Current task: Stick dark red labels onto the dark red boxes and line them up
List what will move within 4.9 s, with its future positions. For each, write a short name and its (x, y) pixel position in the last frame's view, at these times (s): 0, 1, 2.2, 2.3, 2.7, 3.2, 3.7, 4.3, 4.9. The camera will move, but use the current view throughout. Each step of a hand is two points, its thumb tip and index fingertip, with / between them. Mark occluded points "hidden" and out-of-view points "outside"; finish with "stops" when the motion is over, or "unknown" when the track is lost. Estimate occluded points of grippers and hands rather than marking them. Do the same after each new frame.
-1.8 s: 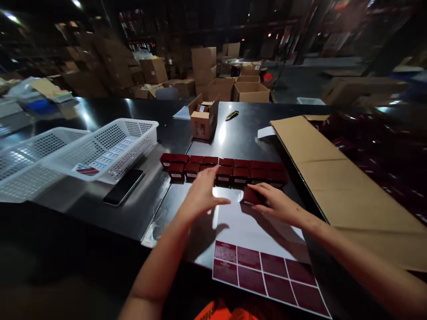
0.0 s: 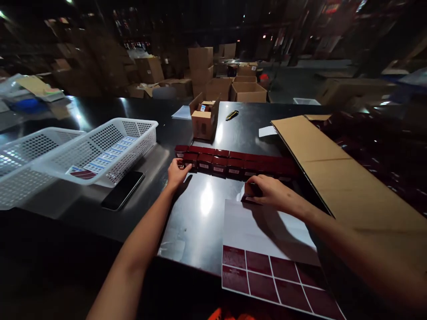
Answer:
dark red box: (252, 189) (187, 167) stops
white sheet of dark red labels: (270, 251) (270, 251) (270, 251) (270, 251) (284, 218) (273, 215) (273, 217) (280, 217) (285, 219)
left hand: (190, 164)/(182, 160) (175, 155)/(180, 157) (250, 245)/(246, 216) (250, 245)/(248, 215) (252, 243)/(248, 219) (250, 241)/(245, 221) (244, 239)/(240, 218) (252, 246)/(246, 216) (253, 247)/(250, 213)
right hand: (250, 197)/(248, 188) (229, 181)/(229, 168) (247, 243)/(245, 224) (251, 239)/(250, 222) (255, 236)/(251, 217) (252, 231)/(251, 222) (251, 231)/(251, 223) (255, 227)/(254, 225) (255, 226)/(256, 219)

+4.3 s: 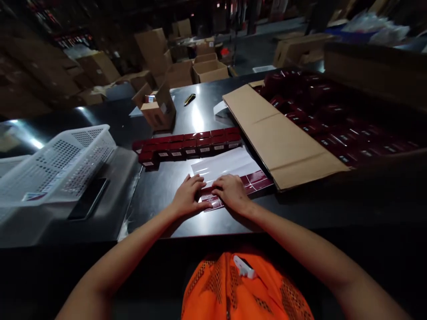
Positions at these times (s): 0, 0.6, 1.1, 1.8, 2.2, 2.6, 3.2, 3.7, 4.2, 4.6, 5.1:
dark red box: hidden hidden hidden hidden (330, 113) (219, 162) (215, 167) (216, 169) (220, 174) stops
white sheet of dark red labels: (230, 176) (234, 177) (235, 177) (235, 186) (232, 181) stops
dark red label: (207, 192) (207, 192) (211, 192) (380, 48) (400, 34) (229, 124) (246, 114) (227, 147) (220, 161) stops
left hand: (213, 206)/(207, 185) (213, 206)/(209, 182) (213, 207)/(210, 180) (228, 185)/(222, 171) (221, 181)/(221, 172) (216, 174)/(203, 147) (211, 173)/(211, 159) (215, 177)/(204, 150) (217, 181)/(210, 154) stops
right hand: (214, 191)/(213, 190) (214, 190)/(215, 184) (216, 193)/(214, 190) (325, 110)/(373, 65) (322, 108)/(393, 54) (228, 154)/(234, 132) (223, 184)/(243, 131) (241, 150)/(244, 146) (225, 165)/(230, 169) stops

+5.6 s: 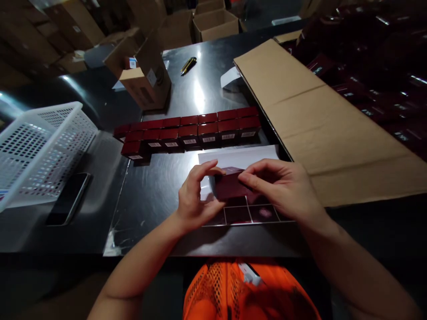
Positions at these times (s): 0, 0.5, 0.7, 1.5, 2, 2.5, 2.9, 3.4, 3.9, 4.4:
dark red box: (230, 187) (230, 187) (228, 186) (206, 160) (216, 167) (212, 167) (206, 162) (233, 175) (237, 178) (239, 182)
white sheet of dark red labels: (246, 189) (246, 189) (246, 189) (246, 189) (246, 189) (230, 177) (237, 180) (236, 174) stops
dark red label: (235, 202) (235, 202) (235, 202) (235, 202) (235, 202) (226, 191) (224, 212) (272, 145) (275, 134) (240, 168)
left hand: (227, 195)/(217, 161) (228, 195)/(217, 162) (229, 197)/(218, 164) (202, 154)/(204, 155) (211, 163)/(205, 155) (211, 164)/(202, 155) (205, 158)/(200, 155) (232, 189)/(216, 163) (226, 187)/(227, 169) (231, 190)/(231, 173)
right hand: (239, 173)/(242, 177) (239, 173)/(242, 177) (238, 173)/(242, 169) (225, 205)/(222, 183) (226, 202)/(228, 185) (224, 201)/(226, 187) (229, 214)/(228, 218) (237, 183)/(266, 135) (262, 177)/(274, 158) (248, 174)/(254, 175)

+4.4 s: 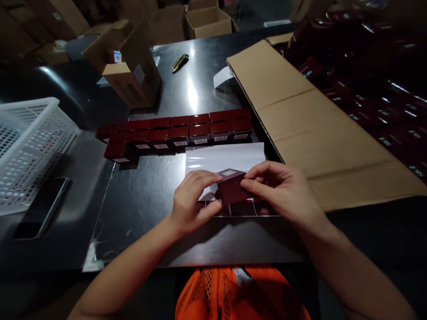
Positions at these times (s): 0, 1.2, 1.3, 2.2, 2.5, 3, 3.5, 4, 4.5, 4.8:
dark red box: (231, 188) (230, 189) (230, 189) (180, 161) (141, 151) stops
white sheet of dark red labels: (228, 175) (228, 175) (228, 175) (228, 175) (228, 175) (228, 175) (222, 178) (223, 181) (223, 184) (227, 183)
dark red label: hidden hidden hidden (237, 192) (237, 192) (237, 192) (237, 192) (237, 192) outside outside
left hand: (223, 197)/(223, 179) (224, 199)/(224, 181) (224, 200)/(225, 182) (268, 286)/(279, 260) (263, 300)/(269, 294) (200, 192)/(203, 186) (223, 207)/(224, 178) (218, 201)/(222, 179) (221, 208)/(221, 180) (222, 212)/(224, 182)
right hand: (240, 181)/(247, 181) (238, 181)/(244, 180) (237, 183)/(245, 173) (184, 169)/(179, 148) (141, 159)/(139, 146) (190, 158)/(190, 140) (243, 198)/(240, 180) (240, 204)/(242, 188) (371, 163)/(383, 128) (391, 49)/outside

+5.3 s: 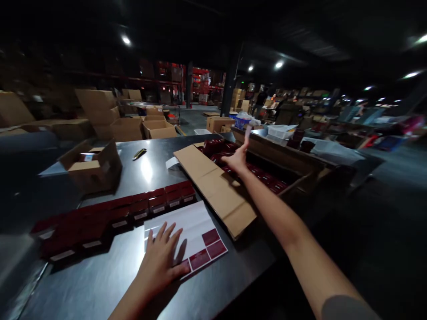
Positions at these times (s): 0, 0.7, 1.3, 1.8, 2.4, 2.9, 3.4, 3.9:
dark red box: (231, 164) (175, 239) (172, 239) (169, 236) (171, 239) (172, 241) (169, 243) (170, 234)
dark red label: (248, 132) (183, 190) (184, 192) (174, 194) (167, 204) (163, 209) (159, 215) (195, 183)
left hand: (185, 263)/(181, 231) (179, 248)/(170, 226) (167, 244)/(163, 229) (164, 243)/(158, 231) (167, 245)/(163, 232) unknown
right hand: (222, 159)/(247, 138) (189, 231)/(184, 194) (175, 251)/(182, 199) (172, 259)/(181, 203) (173, 257)/(176, 212) (171, 261)/(169, 217) (172, 257)/(171, 218) (179, 242)/(199, 194)

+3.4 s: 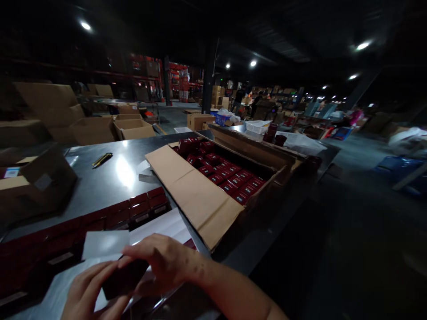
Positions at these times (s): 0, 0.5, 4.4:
dark red box: (124, 277) (120, 268) hidden
dark red label: (105, 244) (156, 194) (142, 214)
left hand: (128, 277)/(119, 263) (133, 272)/(110, 251) unknown
right hand: (127, 297)/(122, 246) (135, 276)/(159, 209) (138, 281)/(159, 219)

